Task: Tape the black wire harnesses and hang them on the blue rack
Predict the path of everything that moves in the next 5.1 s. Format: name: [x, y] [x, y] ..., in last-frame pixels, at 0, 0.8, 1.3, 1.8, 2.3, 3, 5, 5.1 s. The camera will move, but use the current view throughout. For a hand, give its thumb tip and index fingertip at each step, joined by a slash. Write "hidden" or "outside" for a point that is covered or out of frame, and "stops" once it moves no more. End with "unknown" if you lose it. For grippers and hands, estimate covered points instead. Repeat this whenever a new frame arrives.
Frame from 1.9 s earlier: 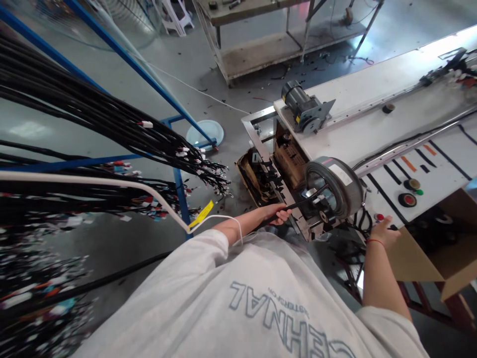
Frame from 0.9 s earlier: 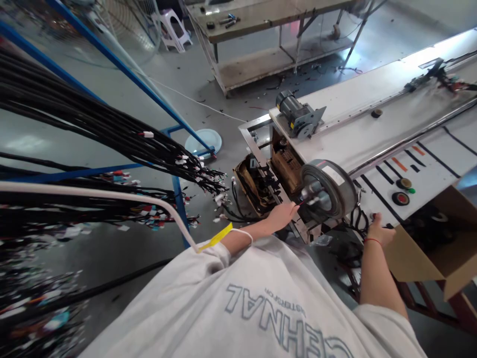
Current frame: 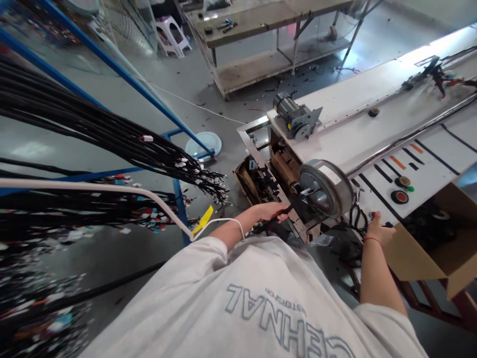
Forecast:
black wire harness: [291, 208] [291, 207] [294, 207] [281, 210] [290, 204] [296, 203] [300, 182] [299, 182]
black scissors: [357, 214] [357, 214] [357, 214] [357, 214] [357, 214] [357, 214] [370, 226] [357, 215]
left hand: [293, 209]/[290, 217] [291, 213]/[290, 219] [299, 211]/[292, 215] [277, 219]/[274, 220] [289, 207]/[284, 217] [295, 201]/[299, 206] [294, 184]/[294, 184] [294, 185]/[296, 180]
right hand: [374, 213]/[385, 226] [373, 214]/[384, 225] [373, 214]/[385, 225] [374, 214]/[384, 225] [373, 214]/[385, 225] [374, 214]/[385, 225] [364, 219]/[354, 237] [347, 208]/[350, 218]

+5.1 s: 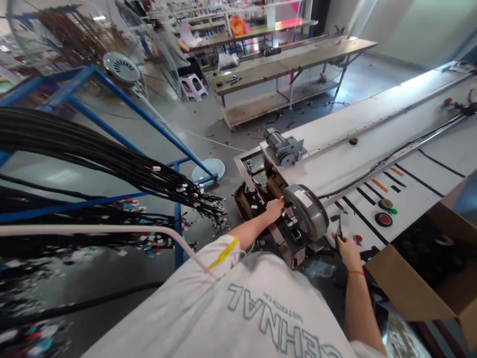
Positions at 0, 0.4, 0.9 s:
black wire harness: [285, 204] [280, 207] [233, 214]
left hand: [280, 208]/[283, 202] [267, 212]/[276, 210] [191, 223]/[203, 217]
right hand: [331, 230]/[334, 240] [310, 241]/[306, 253] [274, 206]/[275, 204]

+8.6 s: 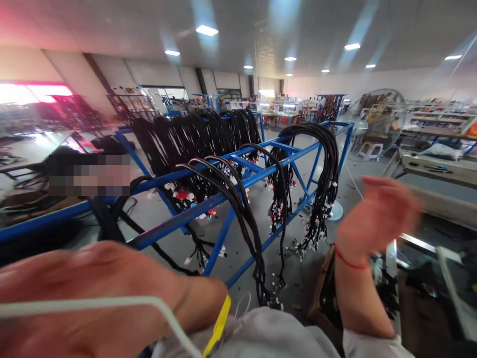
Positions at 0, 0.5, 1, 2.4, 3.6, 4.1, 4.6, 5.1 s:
black wire harness: [282, 189] [287, 205] [324, 224] outside outside outside outside outside

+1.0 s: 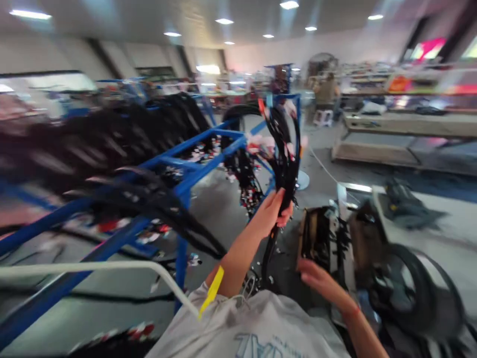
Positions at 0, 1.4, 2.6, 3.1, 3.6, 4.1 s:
black wire harness: [282, 199] [407, 302] [371, 269] [361, 270] [361, 273] [362, 276]
left hand: [291, 194]/[289, 216] [441, 296]/[409, 305] [385, 262]/[373, 265] [377, 259]/[369, 262] [380, 260]/[368, 265] [380, 263]/[368, 268]

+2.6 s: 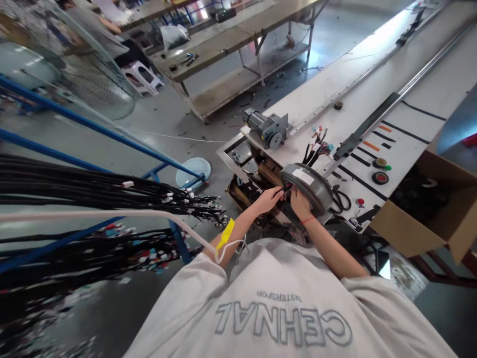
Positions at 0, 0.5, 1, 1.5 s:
black wire harness: [286, 191] [283, 197] [284, 200] [286, 201]
right hand: [291, 194]/[290, 190] [290, 205]/[289, 201] stops

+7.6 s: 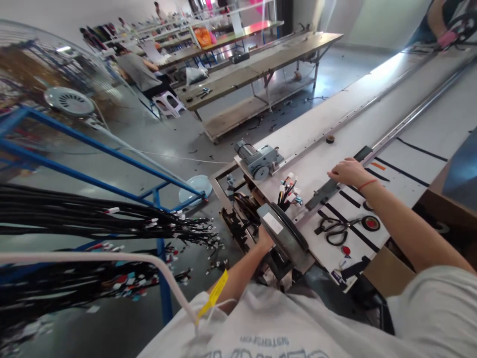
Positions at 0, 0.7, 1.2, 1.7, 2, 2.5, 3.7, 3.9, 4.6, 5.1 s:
black wire harness: hidden hidden [259, 246] [251, 258] [240, 262] [260, 248] [248, 264] [249, 259] [252, 254] [253, 262]
right hand: [329, 171]/[338, 176] [319, 178]/[322, 189] [378, 218]/[383, 212] [372, 219]/[382, 212] [359, 233]/[381, 234] [349, 243]/[371, 256] stops

